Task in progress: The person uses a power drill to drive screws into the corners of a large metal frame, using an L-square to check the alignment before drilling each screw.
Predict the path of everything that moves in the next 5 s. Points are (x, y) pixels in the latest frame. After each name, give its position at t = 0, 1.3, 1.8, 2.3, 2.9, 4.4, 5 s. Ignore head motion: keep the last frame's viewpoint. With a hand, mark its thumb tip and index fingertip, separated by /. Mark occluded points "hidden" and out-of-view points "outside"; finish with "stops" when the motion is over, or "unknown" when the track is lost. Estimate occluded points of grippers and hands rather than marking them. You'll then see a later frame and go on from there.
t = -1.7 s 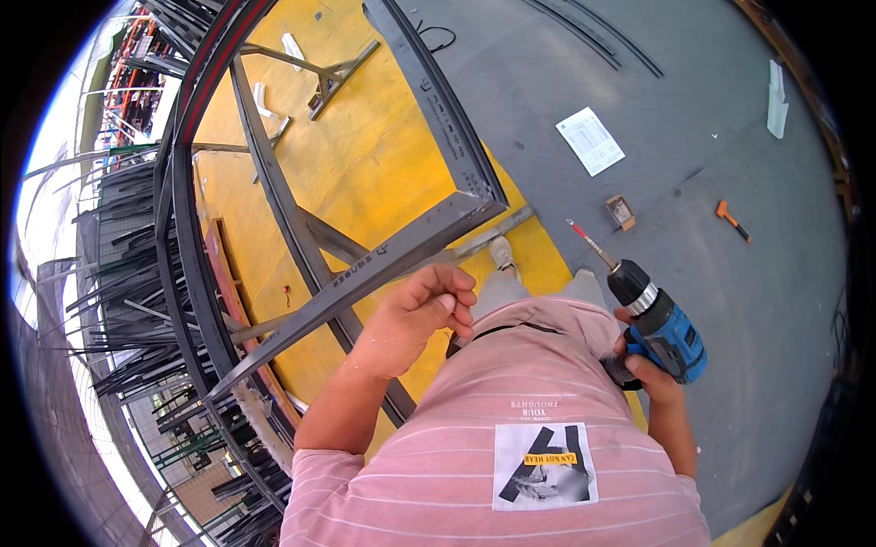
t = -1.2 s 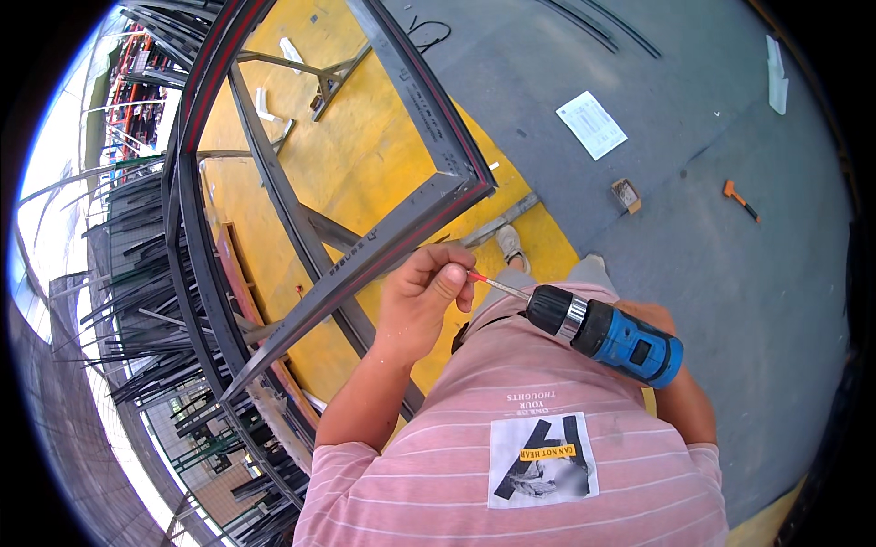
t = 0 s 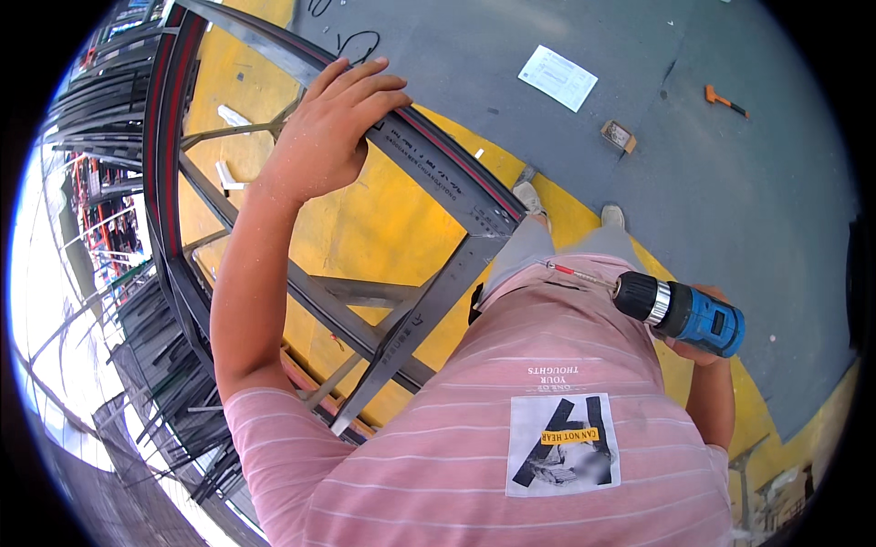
blue and black cordless drill: (688, 315) (661, 298) (661, 310) (652, 312) (676, 286) stops
large dark metal frame with red stripe: (438, 171) (412, 174) (422, 184) (421, 193) (463, 195) (490, 233) (491, 234)
small silver screw: (538, 261) (494, 240) (491, 249) (486, 256) (503, 229) (541, 220) (544, 223)
left hand: (352, 124)/(406, 94) (397, 101)/(328, 119) (394, 132)/(357, 136) (398, 131)/(365, 140) (402, 129)/(384, 150) (408, 136)/(364, 151) (406, 139)/(362, 153)
right hand: (664, 342)/(669, 310) (642, 322)/(641, 286) (636, 314)/(638, 290) (629, 316)/(623, 288) (659, 308)/(651, 269) (648, 299)/(656, 269) (651, 285)/(651, 264)

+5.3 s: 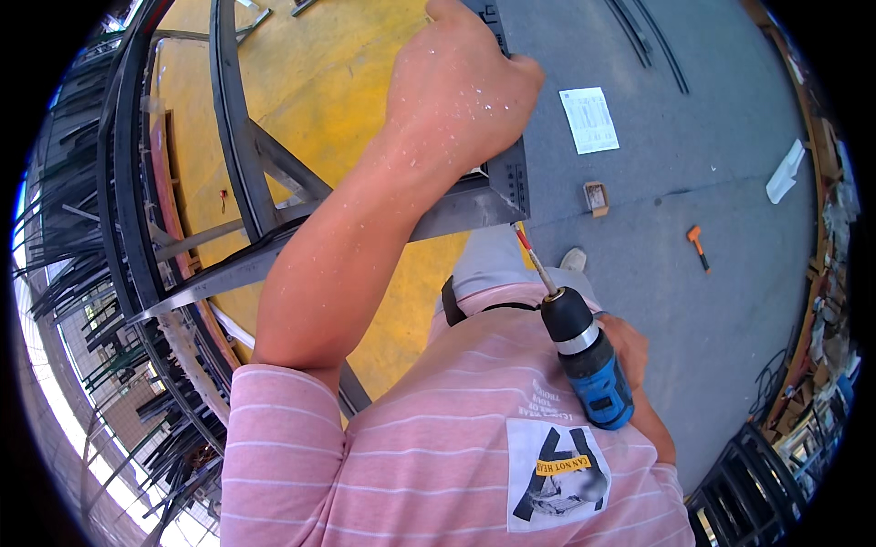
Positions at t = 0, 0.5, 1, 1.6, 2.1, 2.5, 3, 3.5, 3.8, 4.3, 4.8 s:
blue and black cordless drill: (590, 364) (588, 360) (587, 359) (585, 354) (591, 353) (587, 359) (580, 354) (569, 352) (578, 362) (676, 253) (675, 172)
large dark metal frame with red stripe: (483, 202) (479, 199) (479, 203) (477, 191) (482, 193) (483, 197) (484, 196) (472, 189) (468, 182) (454, 172) (447, 171)
left hand: (517, 58)/(449, 34) (510, 57)/(448, 36) (501, 61)/(445, 42) (507, 58)/(446, 42) (509, 59)/(446, 36) (503, 55)/(445, 30) (504, 59)/(447, 39) (503, 60)/(444, 47) (483, 59)/(439, 53) (426, 158)/(409, 168) (311, 166)/(308, 201)
right hand: (575, 344)/(586, 330) (567, 342)/(587, 330) (575, 337)/(586, 325) (593, 314)/(580, 313) (598, 309)/(586, 294) (578, 337)/(584, 319) (576, 330)/(585, 319) (584, 328)/(590, 304) (601, 336)/(603, 319) (656, 303)/(640, 247) (675, 230)/(638, 175)

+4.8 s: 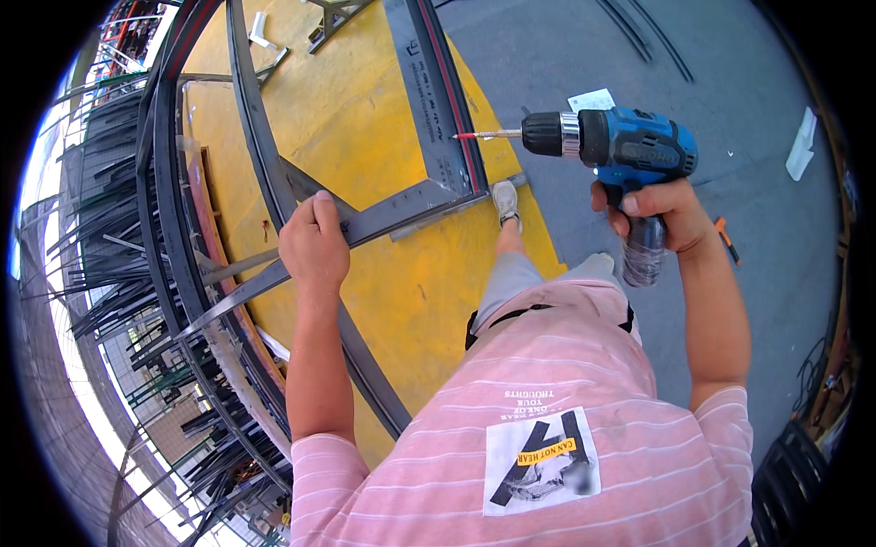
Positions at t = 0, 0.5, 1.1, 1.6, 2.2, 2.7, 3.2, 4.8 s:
blue and black cordless drill: (627, 150) (631, 144) (692, 210) (705, 268) (710, 310) (688, 293) (730, 220) hidden
large dark metal frame with red stripe: (445, 189) (447, 187) (422, 90) (436, 141) (435, 145) outside stops
left hand: (322, 195)/(325, 223) (331, 194)/(337, 216) (452, 143)/(405, 131) (411, 104)/(413, 117) (414, 102)/(410, 106) (539, 185)/(538, 176) (567, 123)/(563, 129) (623, 210)/(626, 215)
right hand: (633, 206)/(597, 163) (641, 202)/(598, 160) (675, 237)/(672, 219) (681, 361)/(683, 359) (702, 325)/(703, 323) (683, 310)/(686, 309) (731, 234)/(731, 239) (637, 155)/(639, 146)

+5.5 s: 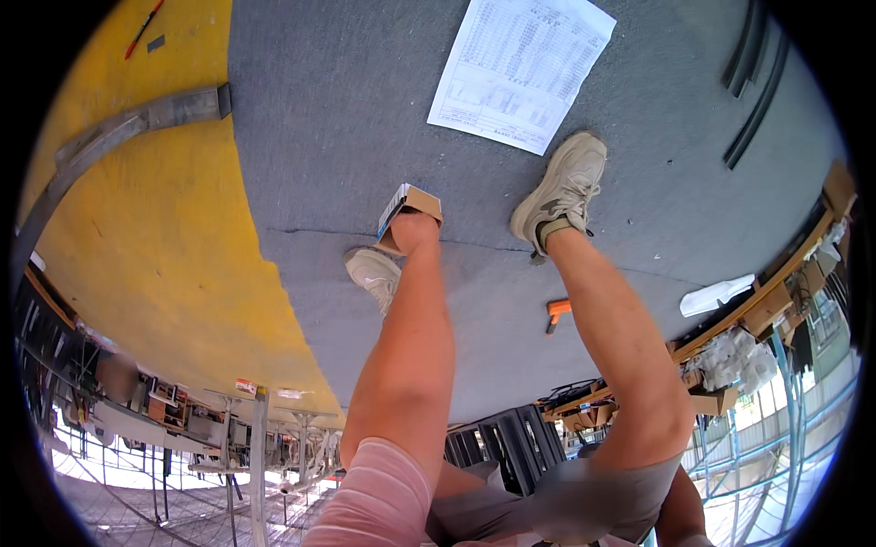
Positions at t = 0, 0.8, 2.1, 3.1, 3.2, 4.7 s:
left hand: (418, 210)/(410, 211) (437, 442)/(449, 442) unknown
right hand: (534, 163)/(558, 143) (623, 437)/(622, 430) unknown

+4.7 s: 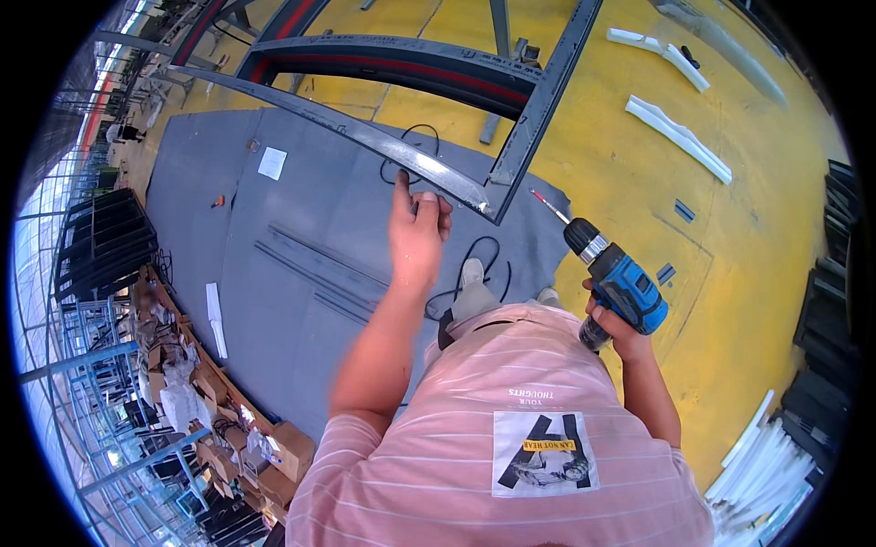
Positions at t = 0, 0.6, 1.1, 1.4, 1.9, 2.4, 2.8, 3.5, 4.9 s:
blue and black cordless drill: (619, 283) (606, 263) (595, 282) (615, 298) (620, 317) (625, 310) (628, 313) (623, 310) (589, 273)
large dark metal frame with red stripe: (438, 75) (435, 79) (443, 80) (441, 83) (441, 83) (441, 83) (441, 83) (446, 82) (504, 122)
small silver screw: hidden hidden hidden hidden (509, 249) (527, 211) (531, 217) (527, 218) (483, 201)
left hand: (432, 193)/(414, 172) (489, 224)/(461, 194) (483, 215)/(456, 187) (478, 234)/(485, 233) (503, 241)/(510, 246) (519, 253)/(531, 239) (505, 258)/(512, 238) (478, 225)/(470, 219) (476, 209)/(458, 215)
right hand: (596, 311)/(596, 276) (592, 298)/(584, 264) (579, 313)/(575, 277) (595, 328)/(593, 304) (604, 348)/(605, 321) (601, 332)/(603, 318) (605, 331)/(608, 319) (606, 336)/(607, 318) (578, 305)/(575, 279)

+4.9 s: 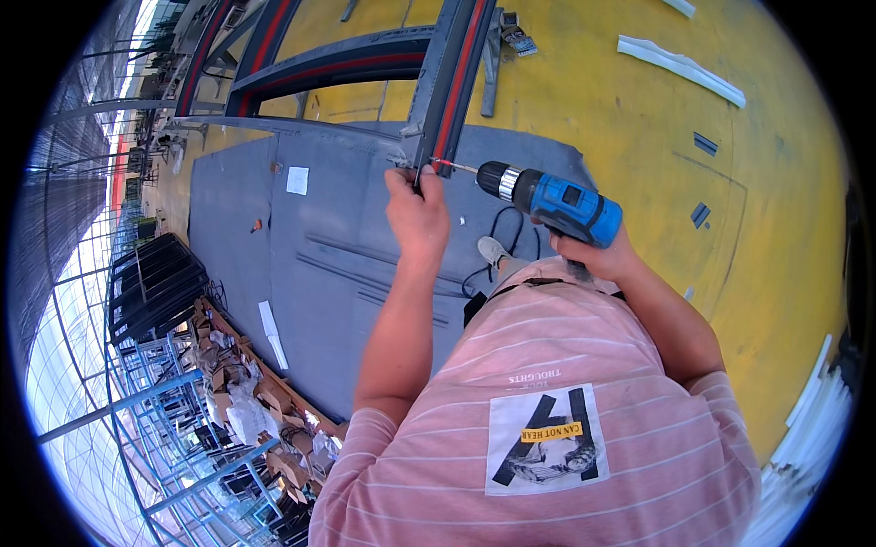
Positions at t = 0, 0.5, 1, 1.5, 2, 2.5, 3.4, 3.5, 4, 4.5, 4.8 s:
blue and black cordless drill: (561, 205) (560, 206) (559, 203) (558, 206) (558, 202) (548, 212) (553, 230) (553, 231) (560, 216) (558, 227) (566, 246)
small silver screw: (428, 157) (429, 155) (428, 153) (428, 158) (428, 158) (426, 159) (424, 168) (426, 168) (431, 162) (429, 170) (432, 184)
left hand: (427, 166)/(415, 177) (427, 166)/(417, 180) (426, 166)/(419, 180) (423, 169)/(416, 178) (423, 173)/(404, 172) (420, 173)/(379, 142) (421, 176)/(395, 153) (421, 176)/(395, 153) (423, 180)/(394, 162) (413, 115)/(400, 138) (417, 106)/(403, 138)
right hand: (555, 243)/(547, 215) (553, 244)/(543, 214) (553, 242)/(538, 207) (553, 244)/(538, 208) (555, 241)/(539, 207) (545, 247)/(534, 221) (545, 260)/(538, 206) (543, 258)/(538, 204) (553, 243)/(545, 193) (550, 240)/(542, 211) (555, 255)/(542, 220)

